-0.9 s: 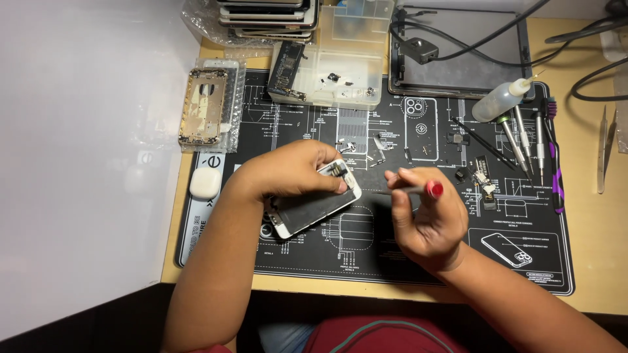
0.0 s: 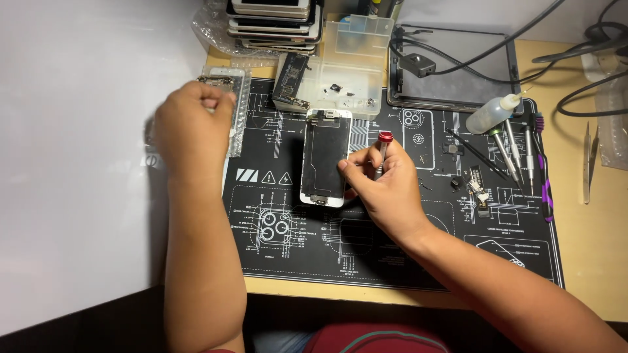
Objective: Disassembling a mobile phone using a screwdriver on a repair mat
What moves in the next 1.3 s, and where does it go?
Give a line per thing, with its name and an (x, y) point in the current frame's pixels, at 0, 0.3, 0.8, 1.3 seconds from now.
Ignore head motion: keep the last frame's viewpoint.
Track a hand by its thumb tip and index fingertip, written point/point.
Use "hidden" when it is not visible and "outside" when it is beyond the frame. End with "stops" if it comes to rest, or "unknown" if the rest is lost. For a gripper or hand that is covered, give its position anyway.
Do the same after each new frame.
white phone screen assembly: (325, 158) (313, 158) (277, 145) (223, 88)
red-capped screwdriver: (382, 155) (363, 151) (319, 134) (244, 90)
gold phone back housing: (211, 98) (209, 105) (213, 87) (176, 51)
left hand: (234, 99)/(223, 98) (230, 120)/(221, 114) (217, 101)/(212, 105) (203, 85)/(195, 85)
right hand: (342, 161)/(373, 165) (326, 161)/(356, 163) (291, 148)/(314, 148) (227, 109)/(243, 111)

